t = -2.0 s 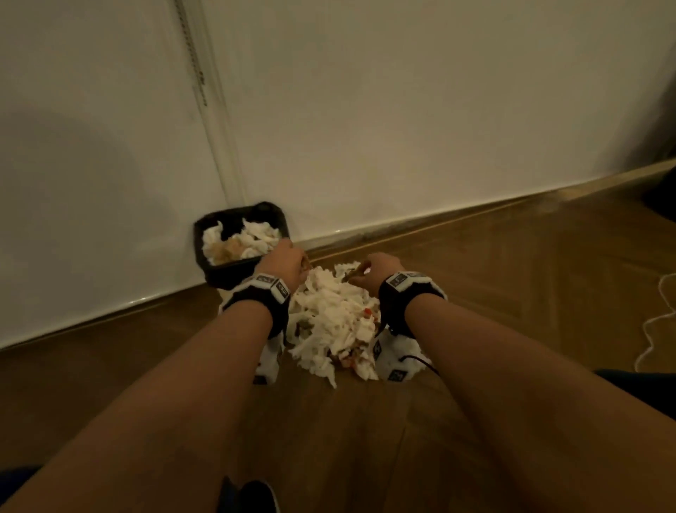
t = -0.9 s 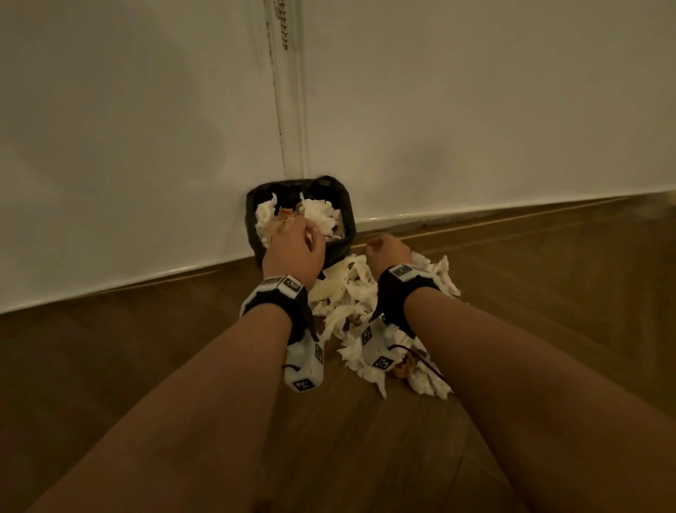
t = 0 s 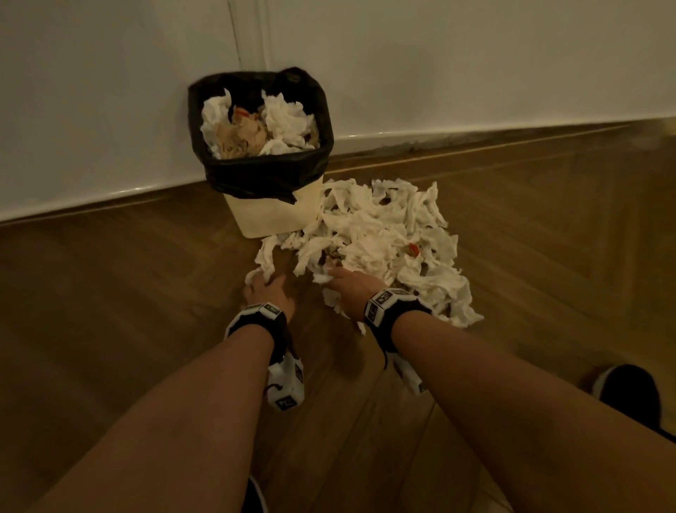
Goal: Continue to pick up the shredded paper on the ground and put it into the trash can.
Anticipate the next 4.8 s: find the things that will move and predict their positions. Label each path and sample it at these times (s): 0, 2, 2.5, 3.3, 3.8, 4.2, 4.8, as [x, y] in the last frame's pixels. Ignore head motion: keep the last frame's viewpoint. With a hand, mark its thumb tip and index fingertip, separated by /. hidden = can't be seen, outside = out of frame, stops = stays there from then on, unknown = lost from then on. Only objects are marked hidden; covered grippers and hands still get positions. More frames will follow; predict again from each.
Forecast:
twisted white paper strip: [265, 257] [352, 150] [244, 103] [236, 110] stops
bunch of white paper shreds: [335, 301] [335, 301] [335, 301] [335, 301] [335, 301] [338, 294] [343, 315]
left hand: [288, 297]/[283, 275] [342, 156]/[353, 145] [234, 107]/[243, 101] [307, 190]/[308, 167] [364, 313]/[355, 294] [345, 322]/[339, 307] [342, 320]/[342, 306]
right hand: [337, 297]/[324, 280] [423, 149]/[417, 155] [297, 107]/[293, 102] [347, 158]/[343, 151] [393, 284]/[387, 280] [378, 318]/[385, 291] [380, 322]/[380, 308]

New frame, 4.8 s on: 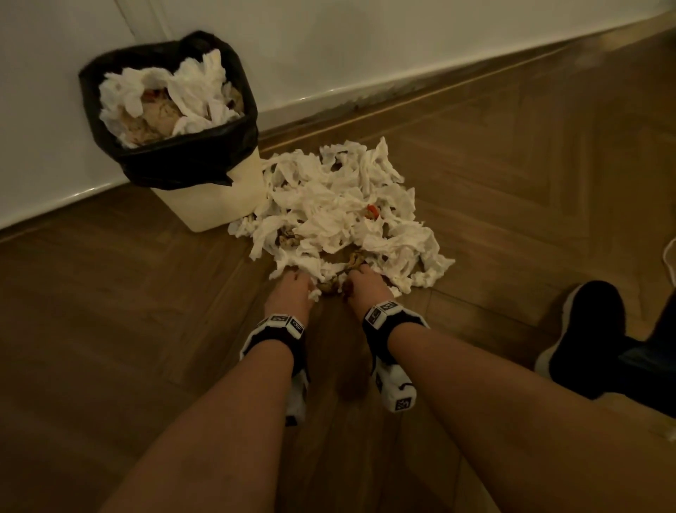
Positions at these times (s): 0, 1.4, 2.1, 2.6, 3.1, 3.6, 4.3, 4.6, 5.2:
bunch of white paper shreds: [312, 291] [147, 19] [142, 100] [123, 74] [117, 99] stops
crumpled red and brown paper: [352, 275] outside [183, 105] [188, 84] [186, 91] stops
handful of white paper scraps: hidden [326, 271] [326, 271] [326, 271] [326, 271] [326, 271] [331, 277] [331, 277] [304, 258]
crumpled brown paper scrap: [330, 286] [330, 286] [330, 286] [330, 286] [330, 286] [330, 286] [350, 279] hidden hidden
left hand: [312, 295]/[310, 282] [156, 41]/[141, 1] [154, 127]/[127, 104] [171, 102]/[146, 74] [301, 208]/[290, 183] [313, 255]/[308, 242] [329, 283]/[324, 276] [330, 276]/[326, 270] [304, 256]/[297, 234]
right hand: [350, 290]/[348, 276] [230, 15]/outside [173, 122]/[171, 107] [192, 106]/[184, 91] [319, 198]/[316, 176] [348, 258]/[346, 244] [350, 273]/[355, 267] [359, 271]/[359, 255] [338, 289]/[336, 272]

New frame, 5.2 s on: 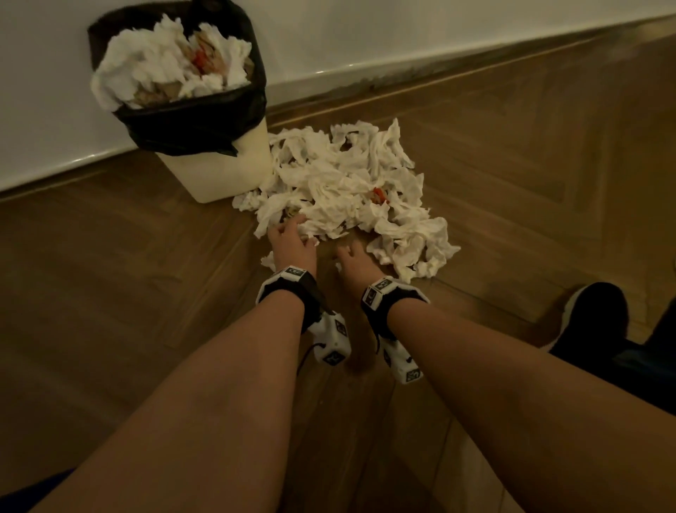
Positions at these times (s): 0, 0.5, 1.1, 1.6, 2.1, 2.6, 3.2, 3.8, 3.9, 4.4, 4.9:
handful of white paper scraps: [307, 239] [276, 247] [280, 275] [266, 272] [251, 216] outside [160, 42] [145, 72] [146, 73] [167, 82] [167, 82]
crumpled brown paper scrap: hidden hidden hidden hidden hidden hidden [199, 50] [204, 72] [206, 72] [216, 75] [227, 78]
left hand: [308, 237]/[302, 215] [271, 245]/[269, 229] [272, 280]/[267, 275] [288, 273]/[265, 260] [252, 229]/[264, 217] outside [141, 29]/[150, 25] [192, 86]/[187, 94] [192, 93]/[185, 96] [210, 110]/[191, 81] [285, 228]/[280, 194]
right hand: [339, 273]/[338, 256] [346, 274]/[347, 264] [344, 281]/[338, 272] [346, 267]/[347, 261] [346, 222]/[335, 215] [236, 21]/outside [200, 49]/[203, 47] [202, 76]/[219, 73] [205, 73]/[218, 75] [227, 89]/[215, 83] [335, 185]/[319, 180]

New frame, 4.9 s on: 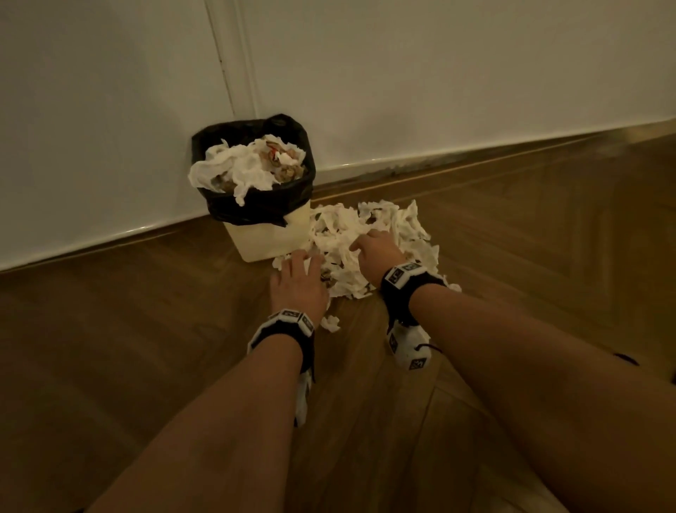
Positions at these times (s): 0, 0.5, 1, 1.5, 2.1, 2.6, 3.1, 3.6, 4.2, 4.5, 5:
small white paper wad: [331, 324] [333, 323] [305, 302] [252, 320] [253, 303] [250, 226] [245, 110] [237, 160] hidden hidden hidden
brown paper wad: [326, 278] [326, 278] [326, 285] [291, 296] [307, 300] [325, 230] [297, 111] [248, 178] hidden hidden hidden
left hand: [321, 285]/[319, 257] [332, 327]/[329, 309] [298, 302]/[297, 297] [253, 326]/[254, 320] [261, 310]/[252, 295] [293, 219]/[287, 220] [244, 121]/[246, 102] [229, 173]/[231, 164] [241, 191]/[239, 197] [241, 190]/[238, 195] [231, 148]/[228, 136]
right hand: [365, 251]/[351, 247] [374, 276]/[362, 273] [332, 285]/[321, 272] [300, 298]/[286, 285] [310, 307]/[303, 297] [333, 233]/[329, 232] [297, 102]/[291, 100] [245, 180]/[240, 180] [260, 191]/[260, 192] [259, 186]/[259, 187] [286, 176]/[290, 178]

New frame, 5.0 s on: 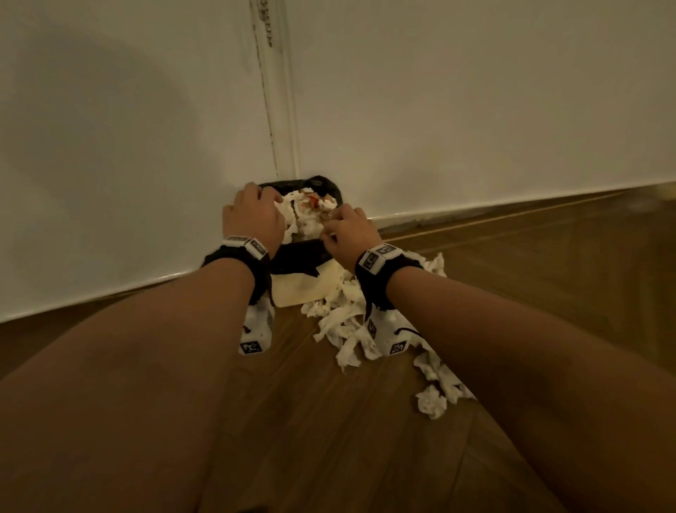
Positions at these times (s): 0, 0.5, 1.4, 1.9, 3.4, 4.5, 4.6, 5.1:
crumpled white paper ball: [431, 402] [431, 402] hidden hidden [305, 178] hidden hidden hidden
white paper clump: hidden hidden [475, 383] [463, 386] [368, 166] hidden hidden hidden
left hand: [276, 209]/[275, 198] [399, 323]/[403, 316] [420, 402]/[421, 404] [419, 400]/[423, 392] [294, 182]/[305, 170] [295, 250]/[290, 242] [293, 239]/[286, 223] [349, 271]/[351, 269]
right hand: [323, 233]/[325, 234] [445, 295]/[439, 293] [463, 384]/[493, 368] [459, 391]/[469, 386] [364, 167]/[368, 159] [298, 250]/[298, 241] [302, 245]/[303, 245] [394, 240]/[388, 246]

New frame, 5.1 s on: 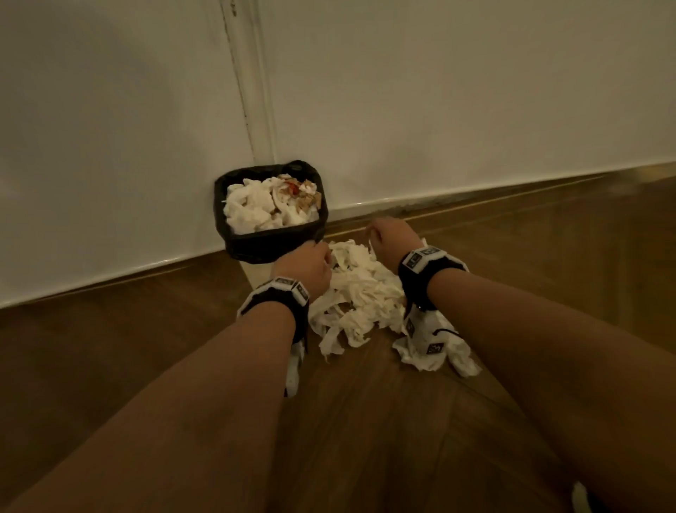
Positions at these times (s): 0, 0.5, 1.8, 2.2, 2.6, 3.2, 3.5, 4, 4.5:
crumpled white paper shreds: [331, 340] [334, 325] [281, 338] [278, 342] [264, 332] [273, 336] [276, 315] [280, 257] [237, 180]
long white paper shred: hidden hidden [333, 293] [333, 293] [333, 293] [347, 306] [361, 306] [388, 242] [315, 159]
left hand: [327, 260]/[330, 258] [348, 327]/[323, 293] [272, 325]/[257, 331] [265, 327]/[258, 325] [246, 336]/[260, 331] [253, 329]/[255, 336] [276, 311]/[279, 301] [278, 257]/[272, 239] [244, 185]/[237, 176]
right hand: [373, 228]/[368, 233] [384, 322]/[376, 315] [320, 340]/[318, 312] [319, 338]/[320, 333] [336, 310]/[341, 324] [361, 301]/[360, 305] [372, 283]/[365, 287] [398, 237]/[394, 241] [311, 159]/[312, 166]

